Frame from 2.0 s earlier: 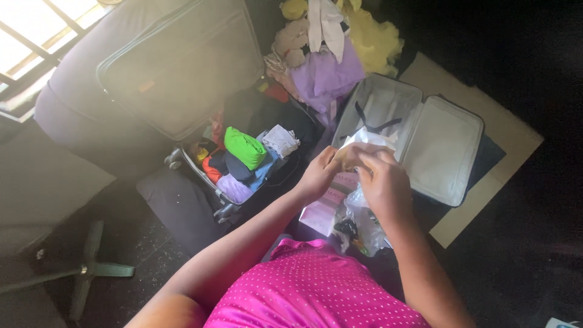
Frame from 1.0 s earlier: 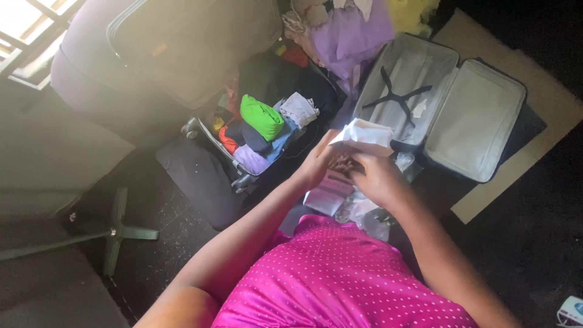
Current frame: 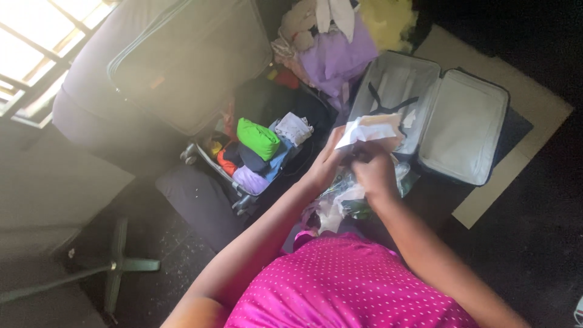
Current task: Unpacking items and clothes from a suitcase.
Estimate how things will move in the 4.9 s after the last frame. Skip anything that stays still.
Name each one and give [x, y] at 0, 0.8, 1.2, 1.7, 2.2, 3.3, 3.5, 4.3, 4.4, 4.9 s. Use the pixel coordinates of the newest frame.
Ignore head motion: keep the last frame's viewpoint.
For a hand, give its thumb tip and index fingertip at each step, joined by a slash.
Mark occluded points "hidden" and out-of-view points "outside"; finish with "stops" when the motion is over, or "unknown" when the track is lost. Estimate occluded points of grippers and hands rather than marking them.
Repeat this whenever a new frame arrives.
torn cotton swab box: [369, 137] [366, 137] [363, 134] [366, 136] [366, 148] [394, 154] [394, 159] [425, 207] [429, 209] [437, 220]
white and green carton: [332, 182] [334, 179] [336, 178] [338, 182] [325, 204] [329, 200] [329, 201] [346, 209] [350, 207] [356, 206]
crumpled clear and green plastic bag: [339, 202] [347, 204] [355, 211] [361, 216] [368, 212] [366, 210] [364, 211] [392, 243] [395, 243] [400, 252]
left hand: [346, 146]/[355, 128] [340, 141]/[350, 124] [338, 138]/[347, 121] [338, 137]/[348, 122] [345, 140]/[351, 137] [364, 178]/[364, 153] [365, 181]/[365, 157] [386, 206]/[383, 193] [390, 206]/[387, 189] [396, 207]/[394, 197]
right hand: [353, 158]/[355, 149] [354, 163]/[351, 153] [364, 161]/[357, 149] [350, 176]/[348, 157] [375, 162]/[397, 142] [381, 180]/[391, 159] [387, 175]/[383, 169] [433, 210]/[424, 202] [438, 215]/[427, 207] [444, 224]/[440, 216]

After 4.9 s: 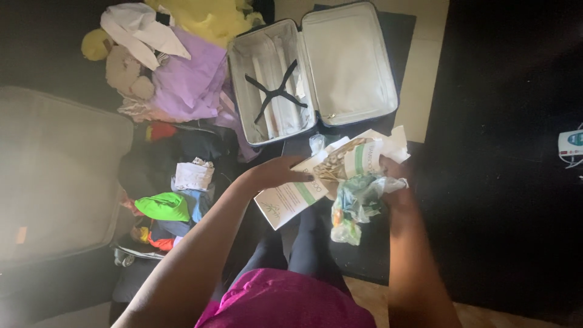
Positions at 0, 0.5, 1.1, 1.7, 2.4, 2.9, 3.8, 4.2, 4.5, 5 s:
torn cotton swab box: [360, 158] [357, 158] [349, 156] [348, 153] [355, 156] [350, 149] [352, 147] [351, 150] [351, 145] [351, 141]
white and green carton: [290, 197] [288, 192] [309, 192] [309, 186] [308, 163] [323, 141] [320, 145] stops
crumpled clear and green plastic bag: [355, 205] [346, 203] [337, 205] [336, 199] [344, 200] [340, 194] [347, 185] [346, 185] [344, 185] [347, 189]
left hand: [311, 179]/[311, 166] [306, 174]/[307, 156] [327, 177]/[328, 165] [324, 174]/[322, 163] [303, 152]/[310, 144] [329, 147]/[327, 133] [343, 155]/[347, 148] [344, 155]/[348, 149] [348, 159]/[347, 151] [355, 160]/[344, 149]
right hand: [372, 155]/[366, 149] [376, 157]/[368, 155] [365, 168]/[368, 168] [348, 172]/[351, 173] [353, 173]/[359, 173] [351, 167]/[360, 168] [359, 164]/[363, 157] [364, 170]/[362, 164] [361, 165]/[365, 164] [363, 169]/[365, 169]

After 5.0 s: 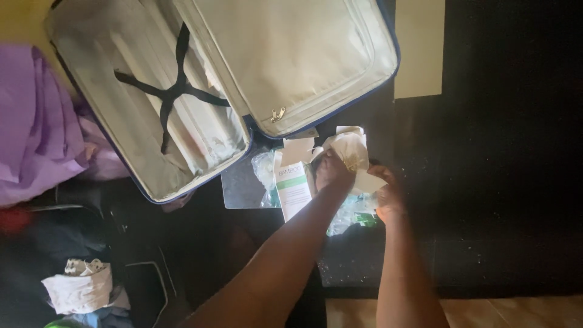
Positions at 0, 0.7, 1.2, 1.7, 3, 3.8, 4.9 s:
torn cotton swab box: [347, 153] [355, 152] [355, 150] [349, 155] [334, 162] [334, 162] hidden
crumpled clear and green plastic bag: [353, 214] [351, 205] [353, 205] [359, 205] [336, 248] [281, 175] [289, 213]
white and green cardboard flap: [368, 182] [368, 177] [377, 176] [371, 163] [372, 199] [330, 153] hidden
left hand: [354, 169]/[331, 152] [337, 168]/[336, 146] [354, 174]/[355, 159] [340, 155]/[353, 144] [310, 233]/[314, 220] [261, 185]/[263, 181] [199, 275]/[202, 268]
right hand: [369, 175]/[371, 174] [368, 168]/[366, 168] [375, 177]/[378, 166] [376, 173]/[379, 175] [364, 222]/[365, 217] [325, 168]/[330, 168] [293, 193]/[303, 192]

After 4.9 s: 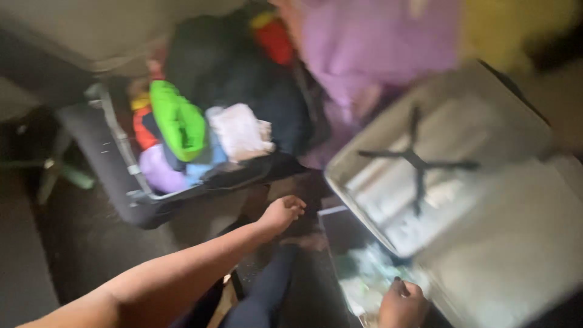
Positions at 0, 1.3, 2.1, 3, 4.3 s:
bright green garment: [178, 120] [173, 160] [119, 266] outside [264, 304]
left hand: [299, 211]/[304, 209] [149, 169]/[140, 168] outside outside outside
right hand: [395, 278]/[396, 285] [220, 203]/[221, 201] [114, 300]/[141, 255] outside outside

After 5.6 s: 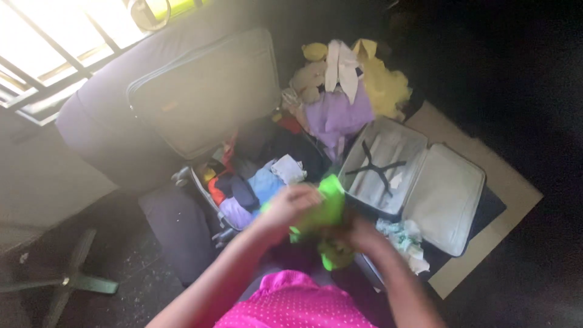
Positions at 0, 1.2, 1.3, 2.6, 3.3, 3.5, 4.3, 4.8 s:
bright green garment: [323, 214] [346, 85] stops
dark navy garment: [242, 191] [242, 191] [242, 191] [238, 182] [301, 183] [317, 182] [350, 201] [326, 193]
left hand: [314, 198]/[319, 203] [238, 211]/[242, 211] [229, 210]/[234, 210] [220, 192]/[222, 188] [282, 170]/[283, 156] [301, 178]/[301, 162] [301, 210]/[324, 193] [321, 180]/[325, 176]
right hand: [324, 229]/[325, 204] [272, 194]/[268, 191] [258, 213]/[256, 210] [251, 205]/[252, 201] [315, 213]/[308, 208] [326, 210]/[320, 205] [364, 186]/[372, 171] [331, 203]/[329, 192]

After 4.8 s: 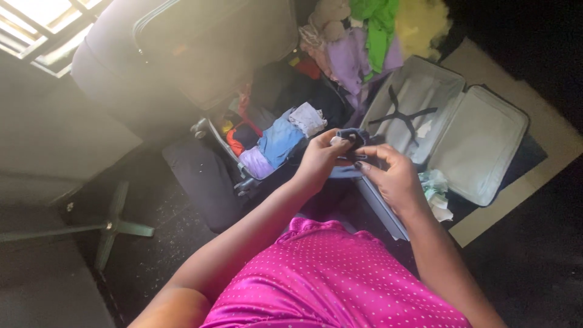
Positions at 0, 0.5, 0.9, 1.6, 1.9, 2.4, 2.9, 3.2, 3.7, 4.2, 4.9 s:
dark navy garment: [351, 155] [352, 163] [349, 173] outside [343, 24] stops
light blue garment: [279, 140] [279, 140] [279, 140] [279, 140] [279, 140] [279, 140] [266, 139] [261, 136] [284, 137] [358, 131] [368, 115]
left hand: [349, 140]/[352, 136] [350, 156]/[358, 138] [363, 160]/[351, 165] [265, 153]/[270, 147] [264, 147]/[269, 142] [269, 142]/[270, 138] [270, 154]/[265, 150] [264, 156]/[254, 140] [261, 127]/[270, 123] [320, 127]/[325, 118] [340, 110]/[331, 102]
right hand: [361, 167]/[359, 154] [368, 169]/[370, 154] [380, 172]/[381, 155] [343, 25]/outside [315, 106]/[314, 102] [289, 129]/[289, 127] [281, 148]/[282, 139] [270, 146]/[270, 143] [297, 125]/[301, 111] [394, 125]/[390, 123] [398, 100]/[384, 97]

